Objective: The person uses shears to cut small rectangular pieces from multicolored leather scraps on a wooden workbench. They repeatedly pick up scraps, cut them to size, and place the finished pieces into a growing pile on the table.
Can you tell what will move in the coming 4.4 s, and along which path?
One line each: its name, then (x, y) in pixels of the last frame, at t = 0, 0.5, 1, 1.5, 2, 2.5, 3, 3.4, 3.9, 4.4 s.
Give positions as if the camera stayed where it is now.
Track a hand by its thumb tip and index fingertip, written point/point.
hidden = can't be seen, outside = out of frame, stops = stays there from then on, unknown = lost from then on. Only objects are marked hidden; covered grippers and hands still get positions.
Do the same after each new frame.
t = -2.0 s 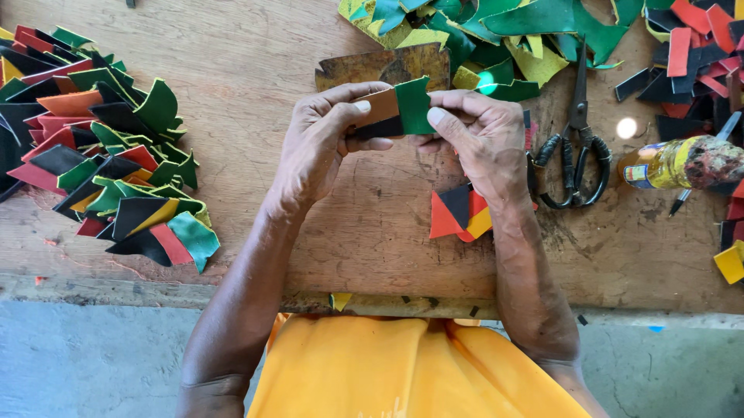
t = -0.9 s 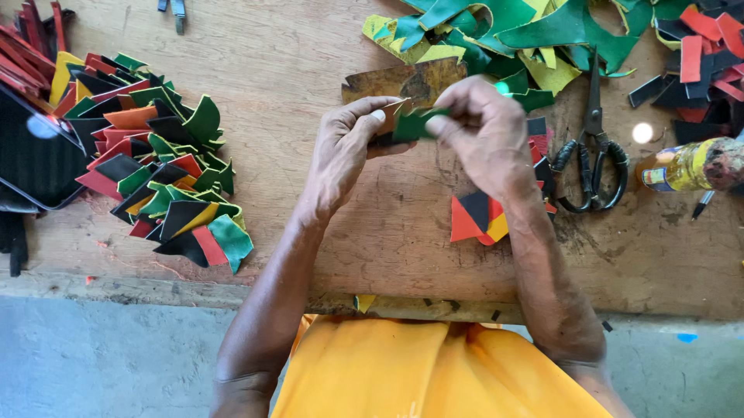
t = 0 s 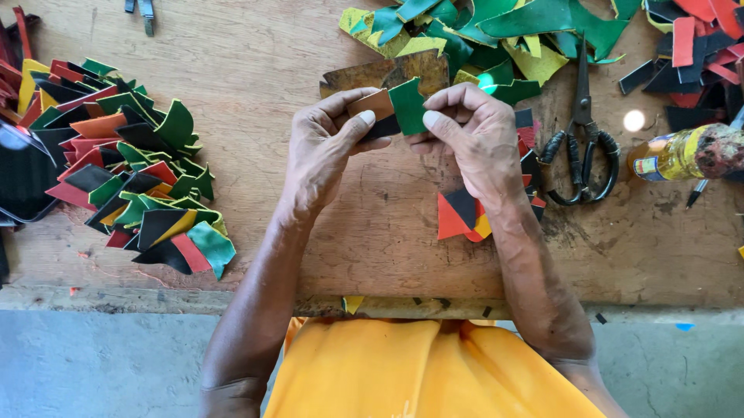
brown and black leather piece: (375, 114) (384, 129) hidden hidden hidden (291, 158) stops
small notched green leather piece: (408, 107) (426, 141) (398, 138) (308, 157) (303, 154) (315, 154) stops
red and black leather piece: (456, 214) (456, 214) (456, 214) (456, 214) (456, 214) (468, 191) (462, 88) (464, 79) (463, 78) (465, 66)
left hand: (370, 112)/(377, 91) (375, 116)/(392, 103) (400, 147)/(401, 112) (310, 166)/(301, 140) (308, 171)/(293, 134) (463, 173)/(459, 149) (449, 89)/(456, 76) (443, 76)/(457, 76) (453, 82)/(458, 66) (420, 48)/(455, 52)
right hand: (428, 114)/(428, 104) (421, 137)/(418, 110) (398, 125)/(403, 110) (395, 166)/(396, 150) (478, 192)/(479, 159) (483, 183)/(486, 167) (569, 46)/(577, 30) (537, 50)/(537, 38) (556, 53)/(560, 37) (507, 90)/(528, 73)

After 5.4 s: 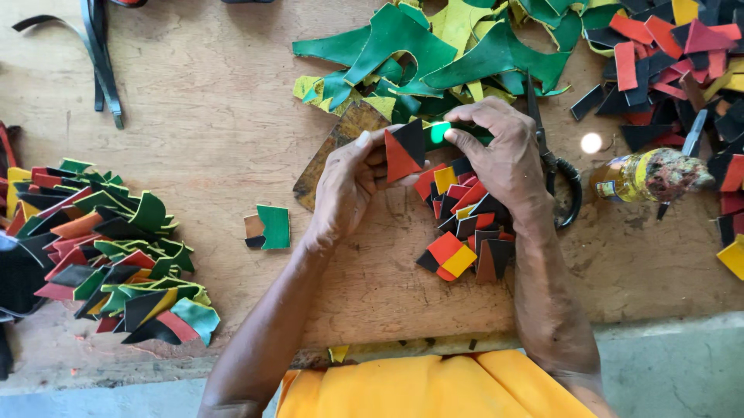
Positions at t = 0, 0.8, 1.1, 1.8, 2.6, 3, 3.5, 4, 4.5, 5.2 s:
red and black leather piece: (405, 151) (379, 145) (376, 143) (373, 151) (365, 144) (366, 142) (374, 143) (374, 136) (370, 136) (360, 141)
long tapered green leather strip: (445, 134) (444, 131) (443, 131) (435, 123) (444, 117) (442, 120) (461, 101) (411, 142) (407, 145) (394, 164)
left hand: (362, 134)/(403, 128) (394, 157)/(387, 135) (388, 150)/(384, 136) (383, 158)/(384, 128) (336, 123)/(385, 119) (348, 130)/(386, 121) (370, 143)/(381, 113) (373, 143)/(378, 108) (372, 143)/(375, 105) (385, 148)/(367, 114)
right hand: (445, 132)/(450, 114) (446, 128)/(450, 113) (450, 124)/(458, 112) (447, 120)/(452, 111) (458, 111)/(468, 103) (455, 114)/(464, 104) (474, 100)/(488, 92) (429, 134)/(435, 122) (429, 136)/(433, 121) (418, 148)/(424, 133)

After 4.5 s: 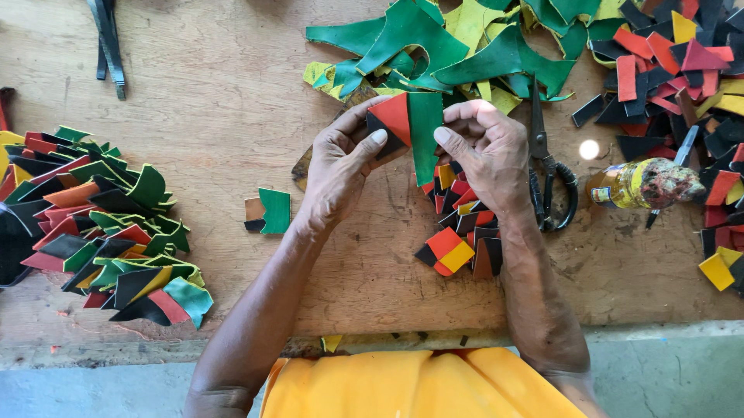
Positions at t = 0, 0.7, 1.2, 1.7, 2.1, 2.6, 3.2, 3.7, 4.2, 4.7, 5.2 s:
red and black leather piece: (389, 122) (378, 125) (379, 150) (370, 164) (377, 170) (394, 170) (392, 164) (391, 165) (399, 174) stops
long tapered green leather strip: (425, 132) (416, 147) (428, 186) (406, 233) stops
black-handled shears: (539, 151) (539, 151) (539, 151) (589, 190) (455, 259) (426, 265) (425, 251) (423, 246) (426, 244) (425, 239) (476, 198)
left hand: (385, 134)/(390, 99) (396, 141)/(381, 107) (396, 162)/(393, 144) (382, 175)/(378, 153) (387, 179)/(382, 146) (403, 189)/(395, 156) (402, 180)/(391, 147) (400, 180)/(392, 145) (408, 193)/(403, 155) (408, 193)/(403, 156) (406, 191)/(381, 131)
right hand: (439, 132)/(444, 118) (428, 142)/(435, 129) (528, 190)/(548, 173) (557, 206)/(568, 192) (432, 295)/(427, 250) (406, 296)/(402, 256) (407, 282)/(414, 264) (407, 274)/(413, 273) (405, 275)/(411, 268) (405, 260)/(410, 263) (444, 239)/(461, 240)

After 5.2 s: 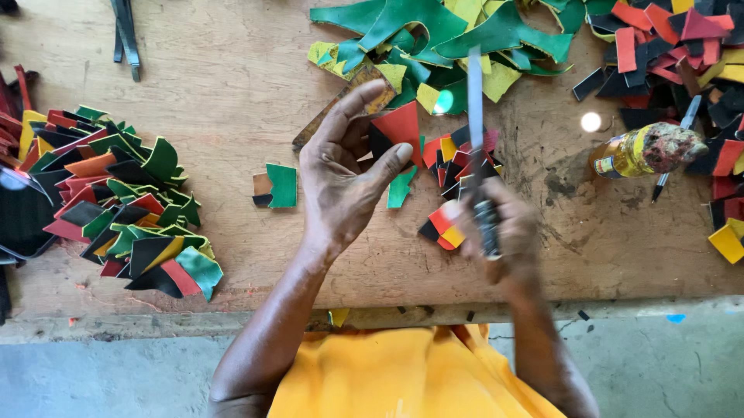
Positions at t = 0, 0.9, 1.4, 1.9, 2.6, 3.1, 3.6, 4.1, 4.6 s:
red and black leather piece: (396, 134) (388, 142) (394, 135) (392, 113) (381, 117) (372, 115) (364, 124) (348, 116) (365, 122)
black-handled shears: (478, 168) (554, 147) (556, 158) stops
rusty rectangular metal plate: (343, 107) (343, 107) (346, 91) (328, 83) stops
curved green leather scrap with folded yellow tip: (451, 98) (451, 98) (451, 98) (479, 92) (418, 125) (408, 112) (397, 116) (383, 111) (397, 130)
left hand: (408, 151)/(382, 93) (381, 138)/(387, 118) (390, 139)/(394, 117) (393, 120)/(389, 93) (398, 123)/(385, 105) (382, 113)/(376, 98) (384, 118)/(377, 100) (368, 109)/(362, 93) (386, 126)/(383, 111)
right hand: (447, 208)/(464, 209) (524, 182)/(561, 150) (473, 122)/(496, 98) (467, 89)/(481, 79) (413, 115)/(447, 109) (415, 136)/(420, 101) (405, 147)/(406, 107) (400, 158)/(417, 125) (401, 165)/(403, 144)

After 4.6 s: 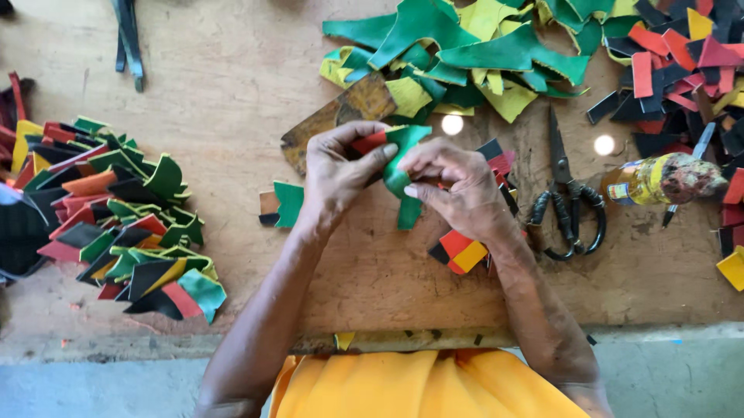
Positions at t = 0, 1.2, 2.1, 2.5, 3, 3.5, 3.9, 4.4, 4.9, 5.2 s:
red and black leather piece: (370, 144) (376, 143) (393, 151) (379, 144) (368, 137) (375, 141) (362, 141) (359, 136) stops
long tapered green leather strip: (409, 209) (425, 173) (421, 168) (411, 157) (403, 147) (407, 149) (426, 146) (443, 139) (445, 133) (446, 130)
rusty rectangular metal plate: (337, 120) (337, 120) (337, 120) (337, 120) (337, 120) (337, 120) (312, 106) (280, 99) stops
curved green leather scrap with folded yellow tip: (403, 154) (495, 30) stops
left hand: (392, 148)/(389, 133) (384, 132)/(388, 117) (408, 157)/(403, 139) (397, 146)/(390, 128) (387, 137)/(378, 118) (391, 141)/(384, 123) (378, 137)/(355, 102) (369, 132)/(346, 93) (369, 128)/(367, 96) (378, 133)/(378, 115)
right hand: (407, 190)/(410, 170) (423, 181)/(443, 146) (431, 148)/(437, 138) (455, 127)/(449, 106) (461, 123)/(455, 111) (432, 140)/(431, 125) (441, 137)/(449, 118) (462, 126)/(471, 107) (404, 117)/(405, 59) (401, 103)/(403, 54)

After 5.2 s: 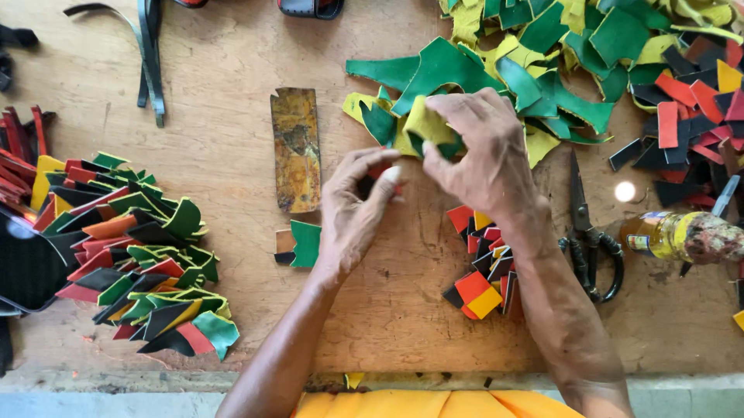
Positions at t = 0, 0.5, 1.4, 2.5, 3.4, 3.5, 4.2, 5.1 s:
red and black leather piece: (378, 175) (405, 215) (407, 203) (414, 205) (403, 221) (412, 231) (429, 177) (410, 168)
long tapered green leather strip: (470, 188) (473, 183) (507, 177) (507, 177) (507, 177) (507, 177) (507, 177) hidden
squarish green leather scrap with yellow back: (428, 122) (444, 235) (442, 174) (461, 221) (456, 197) (461, 181) (461, 181) hidden
large green leather scrap with curved cutout: (443, 67) (443, 67) (443, 67) (443, 67) (443, 67) (446, 68) (534, 51) (501, 127)
left hand: (396, 175)/(396, 157) (436, 216)/(454, 199) (429, 190)/(435, 178) (451, 213)/(438, 196) (421, 213)/(438, 195) (429, 224)/(453, 208) (433, 202)/(437, 146) (412, 172)/(401, 136)
right hand: (421, 148)/(426, 103) (432, 130)/(450, 120) (428, 218)/(441, 152) (452, 209)/(459, 194) (462, 98)/(470, 66) (460, 98)/(475, 58) (550, 81)/(542, 63) (502, 159)/(522, 129)

